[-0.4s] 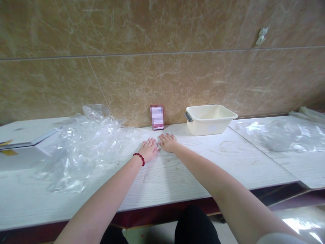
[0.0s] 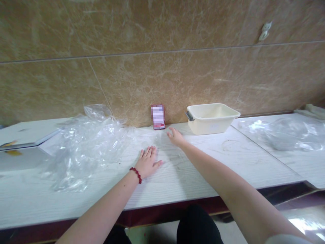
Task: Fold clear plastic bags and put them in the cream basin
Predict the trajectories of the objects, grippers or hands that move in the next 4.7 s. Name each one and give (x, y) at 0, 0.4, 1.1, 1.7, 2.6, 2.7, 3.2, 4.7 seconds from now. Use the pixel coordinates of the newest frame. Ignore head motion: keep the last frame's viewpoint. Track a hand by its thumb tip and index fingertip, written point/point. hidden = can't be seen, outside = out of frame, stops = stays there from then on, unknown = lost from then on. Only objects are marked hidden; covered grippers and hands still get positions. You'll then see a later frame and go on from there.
clear plastic bag: (159, 152) (164, 150) (166, 151) (166, 151) (166, 153) stops
left hand: (162, 162)/(156, 149) (180, 158)/(179, 150) (180, 166)/(183, 157) (181, 166)/(184, 158) (171, 142)/(173, 144) (171, 142)/(174, 144) (173, 154)/(172, 150) (166, 154)/(167, 149)
right hand: (168, 134)/(168, 129) (191, 145)/(191, 144) (192, 148)/(192, 151) (191, 147)/(186, 143) (177, 148)/(175, 142) (175, 148)/(175, 143) (181, 150)/(179, 148) (183, 157)/(178, 151)

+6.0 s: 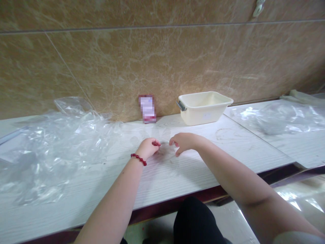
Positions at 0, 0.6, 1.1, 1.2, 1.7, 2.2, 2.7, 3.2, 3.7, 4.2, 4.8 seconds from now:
left hand: (158, 149)/(161, 147) (161, 149)/(162, 147) (157, 151)/(159, 146) (156, 151)/(158, 146) (165, 153)/(164, 147) (158, 147)/(158, 143) (166, 153)/(164, 147) (133, 139)/(130, 135) (135, 139)/(128, 139) (134, 136)/(134, 138) (140, 138)/(132, 130)

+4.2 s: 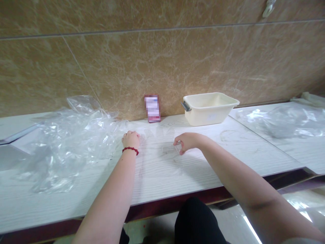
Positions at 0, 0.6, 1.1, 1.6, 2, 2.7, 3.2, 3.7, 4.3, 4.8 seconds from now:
left hand: (139, 135)/(139, 137) (145, 136)/(138, 129) (147, 135)/(140, 126) (151, 138)/(147, 128) (143, 136)/(145, 135) unknown
right hand: (182, 155)/(175, 145) (181, 153)/(173, 143) (164, 135)/(162, 132) (154, 136)/(149, 131) (157, 136)/(155, 137) (161, 133)/(156, 133) (160, 137)/(157, 136) (160, 138)/(158, 138) stops

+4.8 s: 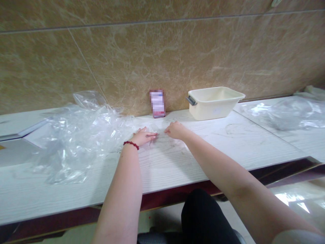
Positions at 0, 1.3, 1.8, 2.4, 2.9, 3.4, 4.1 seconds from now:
clear plastic bag: (161, 144) (162, 145) (161, 145) (159, 145) (160, 147) (165, 156) (165, 169)
left hand: (155, 137)/(154, 135) (154, 142)/(153, 134) (152, 143)/(152, 135) (147, 129)/(149, 125) (146, 127)/(149, 125) (162, 172)/(165, 167) (151, 182)/(157, 179)
right hand: (168, 132)/(165, 132) (171, 131)/(166, 131) (172, 130)/(167, 129) (172, 155)/(173, 154) (172, 162)/(173, 162) (181, 190)/(177, 183) (188, 182)/(179, 177)

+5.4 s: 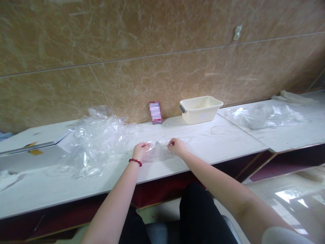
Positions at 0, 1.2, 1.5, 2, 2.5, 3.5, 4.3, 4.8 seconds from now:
left hand: (151, 144)/(150, 145) (152, 159)/(148, 152) (151, 159)/(147, 154) (150, 157)/(145, 152) (149, 154)/(145, 152) (149, 144)/(144, 139) (149, 147)/(147, 142) (145, 146)/(142, 142)

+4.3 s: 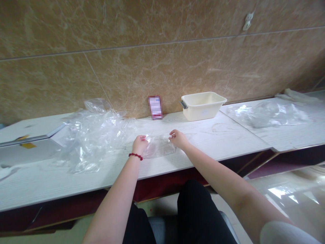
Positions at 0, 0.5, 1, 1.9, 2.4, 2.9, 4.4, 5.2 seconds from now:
left hand: (148, 143)/(146, 137) (144, 142)/(141, 138) (147, 145)/(142, 141) (148, 149)/(148, 145) (148, 147)/(149, 144) (148, 148)/(149, 144) (159, 144)/(160, 139) (158, 150)/(152, 139)
right hand: (170, 139)/(170, 136) (169, 139)/(170, 136) (169, 138)/(170, 136) (170, 139)/(170, 136) (171, 139)/(169, 136) (171, 139)/(170, 136) (153, 154)/(157, 141) (158, 145)/(160, 135)

